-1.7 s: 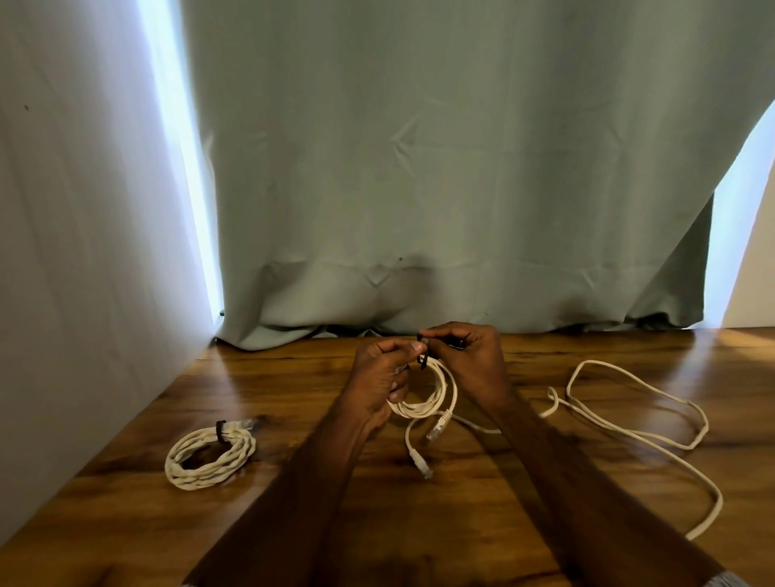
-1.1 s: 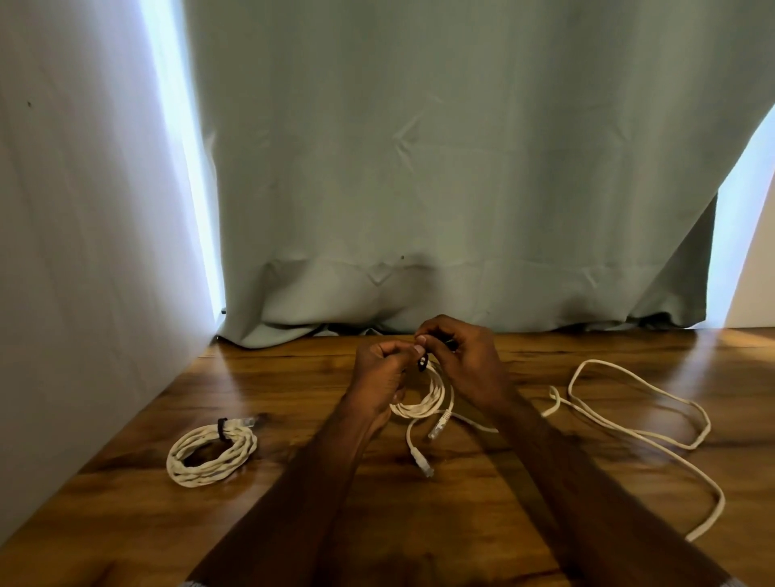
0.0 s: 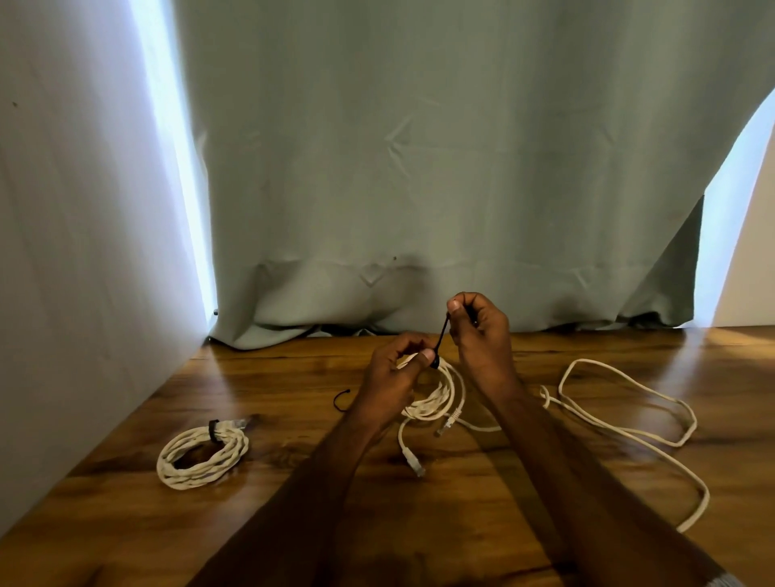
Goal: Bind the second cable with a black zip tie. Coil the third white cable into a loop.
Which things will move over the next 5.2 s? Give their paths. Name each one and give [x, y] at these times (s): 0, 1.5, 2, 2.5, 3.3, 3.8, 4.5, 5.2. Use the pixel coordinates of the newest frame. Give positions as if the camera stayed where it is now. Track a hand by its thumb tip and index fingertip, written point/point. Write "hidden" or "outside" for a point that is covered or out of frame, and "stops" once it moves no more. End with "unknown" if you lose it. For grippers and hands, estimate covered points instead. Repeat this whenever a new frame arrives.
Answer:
coiled white cable: [430, 390] [424, 399] [356, 387] [282, 413] [248, 431] [265, 438] [252, 434] [252, 434]
black zip tie: [440, 340] [431, 344] [357, 358] [314, 404] [246, 477] [240, 481] stops
long white ethernet cable: [597, 420] [597, 420] [597, 420] [597, 420] [597, 420] [597, 420] [615, 429] [590, 409]
left hand: [426, 351]/[434, 346] [425, 359]/[432, 363] [354, 354]/[355, 349] [285, 406]/[290, 391] [222, 408]/[235, 406] [272, 400]/[286, 400] [417, 451]/[405, 431] [418, 333]/[448, 338]
right hand: [451, 301]/[447, 312] [430, 318]/[427, 332] [364, 369]/[361, 349] [289, 419]/[284, 409] [250, 468]/[241, 445] [301, 428]/[290, 427] [458, 431]/[458, 411] [431, 386]/[429, 372]

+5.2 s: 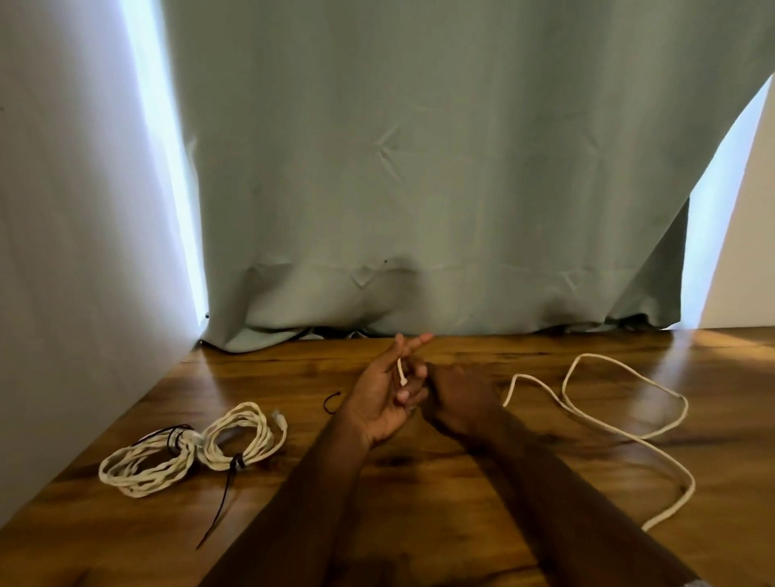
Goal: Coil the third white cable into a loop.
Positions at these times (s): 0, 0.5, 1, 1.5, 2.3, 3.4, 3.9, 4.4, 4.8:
long white ethernet cable: [575, 409] [539, 426] [568, 424] [523, 399] [443, 394] [428, 377] [423, 371] [388, 377] [410, 395]
left hand: [406, 335]/[436, 340] [373, 321]/[389, 326] [405, 332]/[425, 400] [417, 357]/[412, 382] [412, 364]/[423, 375] [391, 336]/[401, 349] [389, 334]/[423, 338] [380, 329]/[384, 316] [417, 360]/[425, 360]
right hand: [420, 388]/[419, 374] [391, 413]/[415, 416] [410, 366]/[413, 357] [424, 356]/[416, 361] [427, 355]/[413, 348] [428, 345]/[417, 356] [421, 359]/[416, 358] [406, 417]/[421, 401] [417, 391]/[420, 377]

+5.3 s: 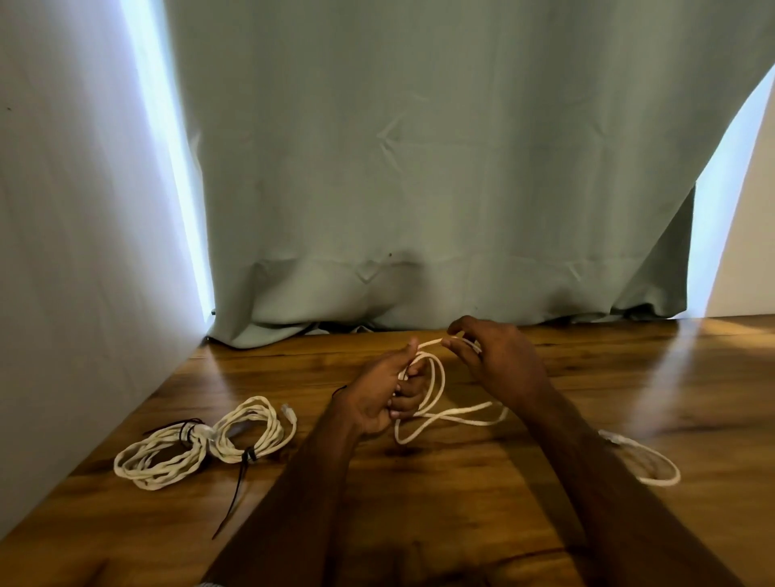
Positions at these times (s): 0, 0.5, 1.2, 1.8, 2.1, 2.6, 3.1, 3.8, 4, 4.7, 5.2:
long white ethernet cable: [430, 385] [430, 373] [445, 365] [428, 338] [421, 337] [415, 341] [427, 378] [444, 402] [441, 407] [432, 390] [431, 384]
left hand: [417, 338]/[417, 373] [404, 328]/[403, 359] [423, 332]/[420, 354] [393, 309]/[435, 307] [395, 312]/[423, 309] [391, 310]/[408, 302] [434, 358]/[424, 369] [457, 404]/[447, 406] [428, 356]/[446, 395] [407, 354]/[425, 373] [401, 349]/[414, 368]
right hand: [443, 337]/[449, 330] [451, 354]/[441, 355] [459, 305]/[452, 352] [462, 325]/[449, 342] [445, 363]/[446, 376] [432, 427]/[418, 392] [443, 430]/[432, 421] [509, 459]/[504, 440] [477, 409]/[477, 389] [471, 407]/[456, 386] [553, 344]/[569, 370]

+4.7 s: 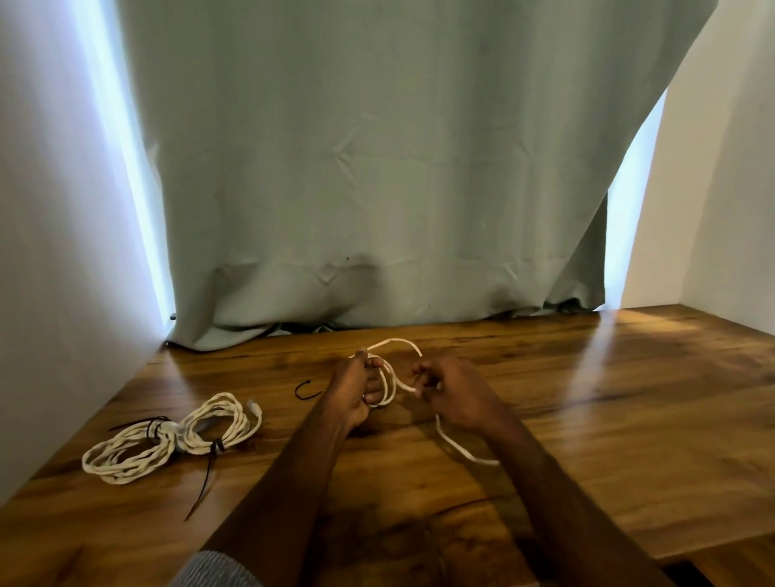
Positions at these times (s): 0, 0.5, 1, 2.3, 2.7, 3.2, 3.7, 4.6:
long white ethernet cable: [386, 379] [384, 373] [391, 377] [388, 359] [366, 333] [356, 339] [367, 356] [394, 378]
left hand: [364, 349]/[380, 364] [358, 344]/[370, 360] [371, 348]/[379, 365] [370, 329]/[368, 346] [337, 309]/[372, 304] [338, 309]/[356, 304] [370, 336]/[380, 327] [379, 333]/[370, 370]
right hand: [419, 391]/[406, 373] [485, 333]/[497, 354] [488, 339]/[510, 327] [394, 320]/[387, 348] [390, 337]/[385, 355] [375, 410]/[373, 396] [382, 396]/[382, 399] [387, 346]/[388, 356]

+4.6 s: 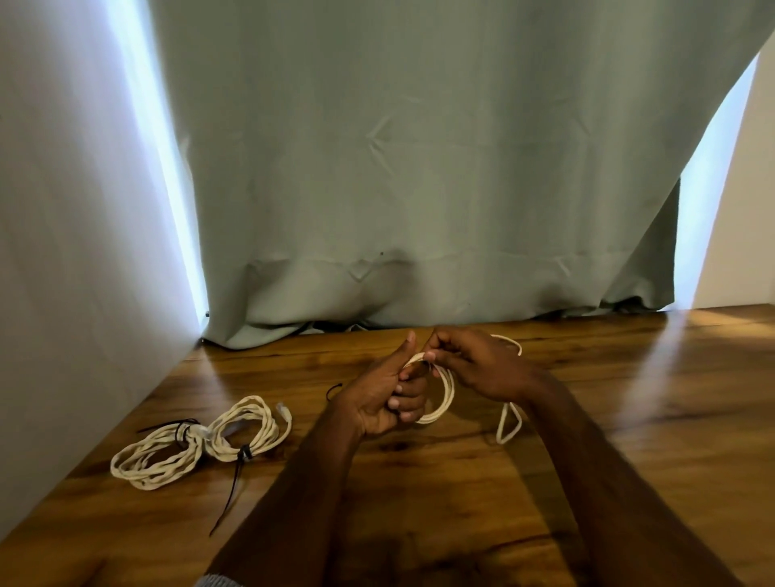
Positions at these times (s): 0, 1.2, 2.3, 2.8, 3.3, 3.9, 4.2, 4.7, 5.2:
long white ethernet cable: [434, 387] [422, 371] [396, 333] [381, 327] [400, 350] [408, 372] [415, 365] [407, 338] [392, 333]
left hand: [416, 335]/[406, 377] [408, 331]/[395, 361] [369, 312]/[402, 306] [361, 308]/[364, 312] [377, 323]/[384, 337] [391, 329]/[388, 361] [397, 331]/[403, 352] [376, 309]/[412, 313] [376, 306]/[396, 305]
right hand: [425, 351]/[427, 362] [427, 332]/[421, 344] [413, 373]/[417, 373] [408, 408]/[429, 416] [412, 349]/[444, 301] [419, 334]/[410, 360] [426, 323]/[422, 355] [430, 343]/[412, 355] [409, 387]/[424, 390]

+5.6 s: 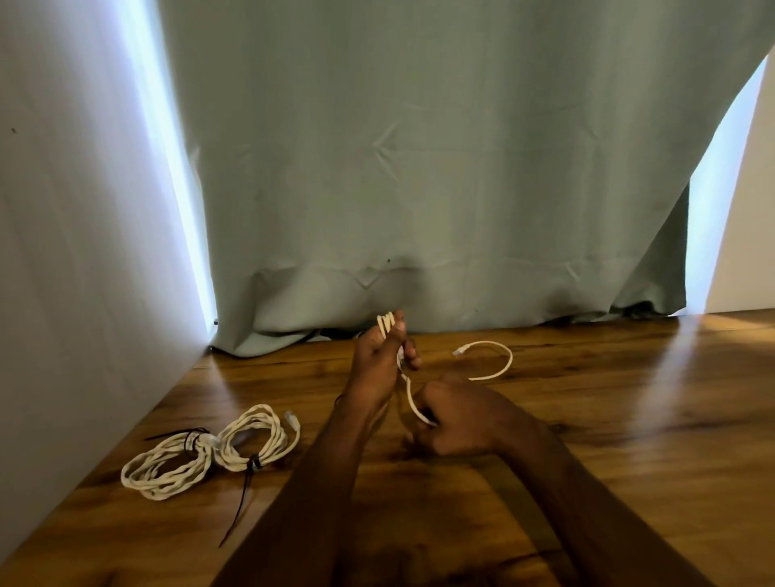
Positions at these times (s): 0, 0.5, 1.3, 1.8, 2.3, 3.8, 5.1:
long white ethernet cable: [397, 349] [427, 374] [424, 400] [431, 393] [424, 380] [424, 364] [408, 362]
left hand: [400, 323]/[407, 313] [427, 348]/[436, 376] [423, 363]/[416, 382] [422, 349]/[418, 378] [402, 328]/[408, 368] [400, 320]/[408, 349] [415, 335]/[417, 356]
right hand: [407, 436]/[434, 430] [433, 357]/[449, 345] [426, 377]/[424, 364] [447, 348]/[457, 369] [424, 373]/[414, 366] [438, 330]/[433, 355] [417, 413]/[424, 414]

